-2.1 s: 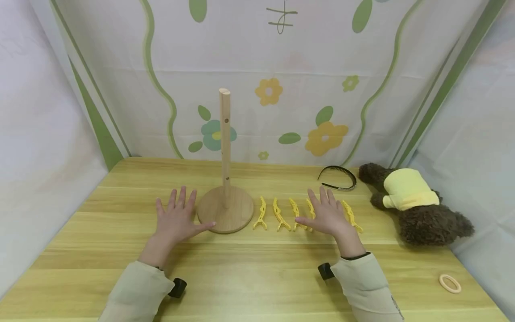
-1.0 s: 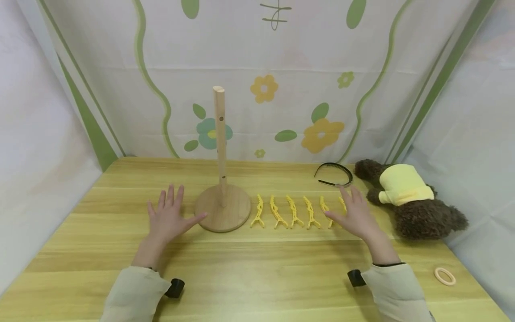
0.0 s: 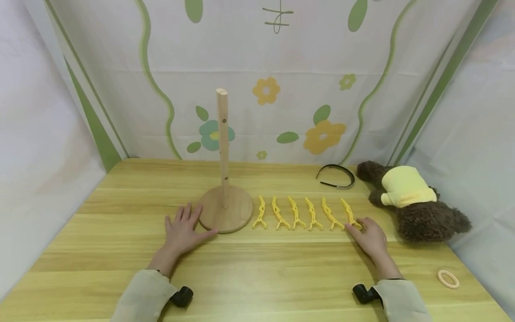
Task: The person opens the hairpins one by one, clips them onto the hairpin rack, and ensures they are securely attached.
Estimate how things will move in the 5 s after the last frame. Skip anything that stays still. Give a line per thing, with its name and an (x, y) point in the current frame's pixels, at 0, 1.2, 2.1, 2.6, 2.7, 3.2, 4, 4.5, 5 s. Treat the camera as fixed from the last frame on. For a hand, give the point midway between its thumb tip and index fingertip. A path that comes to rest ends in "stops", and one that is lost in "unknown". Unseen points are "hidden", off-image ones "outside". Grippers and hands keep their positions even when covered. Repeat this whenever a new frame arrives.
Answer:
yellow hair clip: (350, 213) (352, 213) (313, 179) (272, 187) (264, 188) (239, 195) (230, 200) stops
right hand: (355, 223) (364, 224) (329, 185) (285, 189) (277, 191) (251, 196) (242, 199) (241, 200) (260, 189)

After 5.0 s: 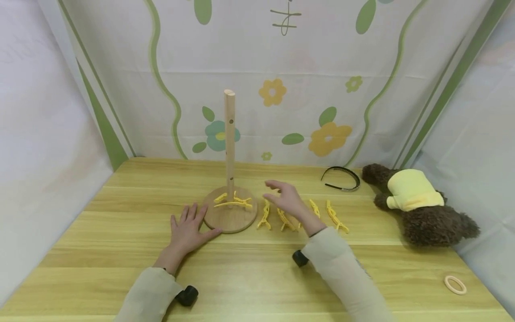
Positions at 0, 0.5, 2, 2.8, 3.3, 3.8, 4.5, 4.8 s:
yellow hair clip: (333, 216) (333, 216) (334, 216) (335, 215) (341, 206) (302, 190) (246, 191) (236, 193)
right hand: (265, 190) (330, 202) (339, 228) (344, 227) (351, 214) (317, 195) (264, 187) (251, 188)

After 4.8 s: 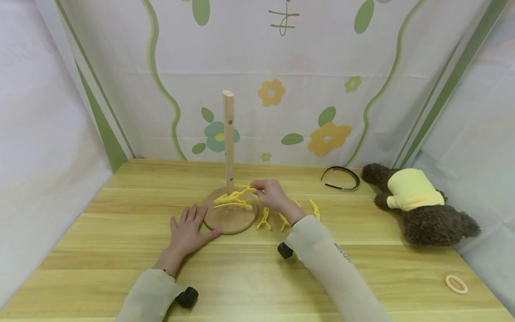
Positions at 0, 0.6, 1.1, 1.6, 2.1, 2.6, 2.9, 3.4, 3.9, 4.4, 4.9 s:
right hand: (251, 188) (246, 188) (245, 188) (274, 178) (310, 198) (322, 214) (321, 221) (317, 227) (323, 225) (328, 224) (335, 220)

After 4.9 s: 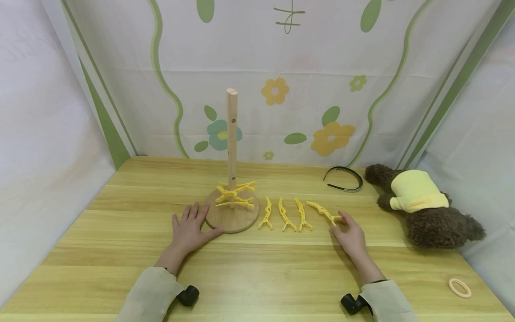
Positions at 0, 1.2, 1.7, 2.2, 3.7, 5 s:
yellow hair clip: (324, 212) (286, 176) (247, 176) (238, 180) stops
right hand: (337, 221) (299, 180) (258, 178) (250, 180) (282, 178) (308, 228)

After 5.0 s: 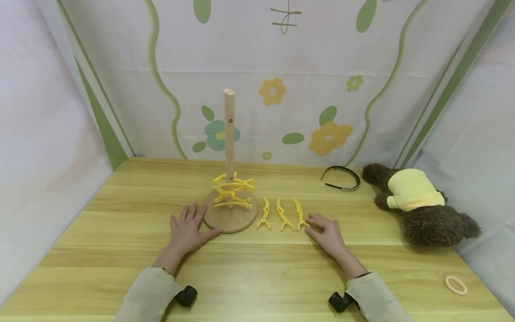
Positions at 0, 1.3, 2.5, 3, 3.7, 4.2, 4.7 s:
yellow hair clip: (300, 214) (304, 214) (302, 199) (271, 170) (239, 168) (234, 169) (234, 169)
right hand: (306, 227) (312, 225) (310, 207) (283, 176) (249, 172) (244, 172) (245, 172)

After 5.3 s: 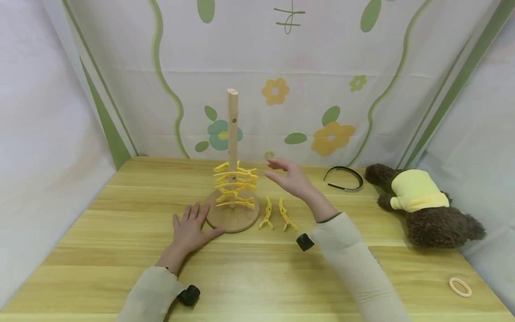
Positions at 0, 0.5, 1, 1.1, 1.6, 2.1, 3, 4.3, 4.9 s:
yellow hair clip: (284, 214) (284, 214) (284, 214) (284, 214) (286, 212) (290, 212) (292, 213) (288, 168) (247, 158)
right hand: (266, 167) (292, 200) (292, 221) (291, 223) (298, 221) (304, 218) (301, 222) (304, 171) (263, 157)

